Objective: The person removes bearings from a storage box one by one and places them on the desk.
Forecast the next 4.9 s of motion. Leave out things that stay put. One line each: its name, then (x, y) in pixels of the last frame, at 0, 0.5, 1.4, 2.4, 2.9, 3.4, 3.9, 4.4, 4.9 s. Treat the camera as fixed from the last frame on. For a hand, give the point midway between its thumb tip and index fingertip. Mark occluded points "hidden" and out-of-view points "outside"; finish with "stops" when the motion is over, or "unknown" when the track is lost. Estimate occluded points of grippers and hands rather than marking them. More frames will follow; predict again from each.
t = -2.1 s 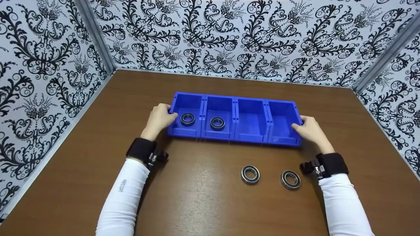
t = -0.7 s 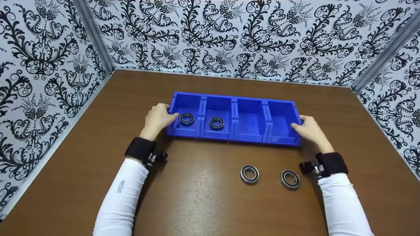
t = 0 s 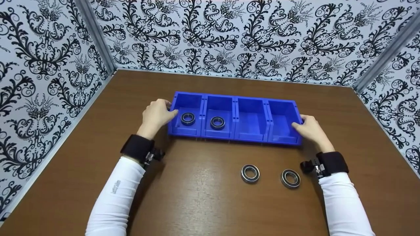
left hand: (175, 110) (176, 108) (182, 103) (204, 109) (214, 113) (221, 116) (223, 117) (224, 120) (224, 121)

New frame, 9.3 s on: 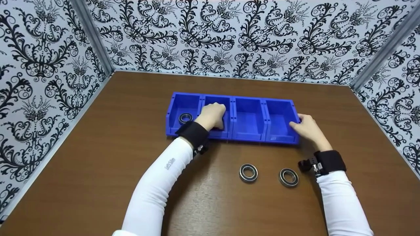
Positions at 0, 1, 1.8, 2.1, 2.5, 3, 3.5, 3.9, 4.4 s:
left hand: (222, 123) (221, 120) (222, 118) (223, 117) (224, 116) (224, 116) (224, 115) (223, 116) (220, 120)

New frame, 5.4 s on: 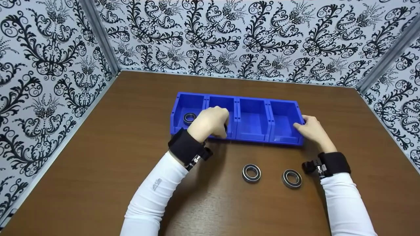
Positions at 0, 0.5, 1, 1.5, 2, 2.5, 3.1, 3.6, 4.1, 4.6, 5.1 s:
black and silver ring bearing: (226, 127) (226, 134) (225, 140) (223, 147) (222, 152) (222, 157) (221, 161) (221, 163) (221, 166) stops
left hand: (224, 133) (224, 141) (223, 147) (222, 153) (222, 159) (221, 165) (220, 168) (219, 170) stops

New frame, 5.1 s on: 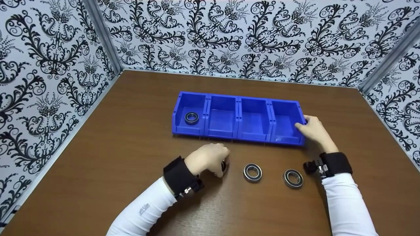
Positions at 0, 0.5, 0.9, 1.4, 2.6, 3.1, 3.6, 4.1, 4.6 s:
left hand: (222, 171) (222, 171) (222, 171) (223, 172) (223, 171) (223, 171) (222, 172) (220, 167) (216, 163)

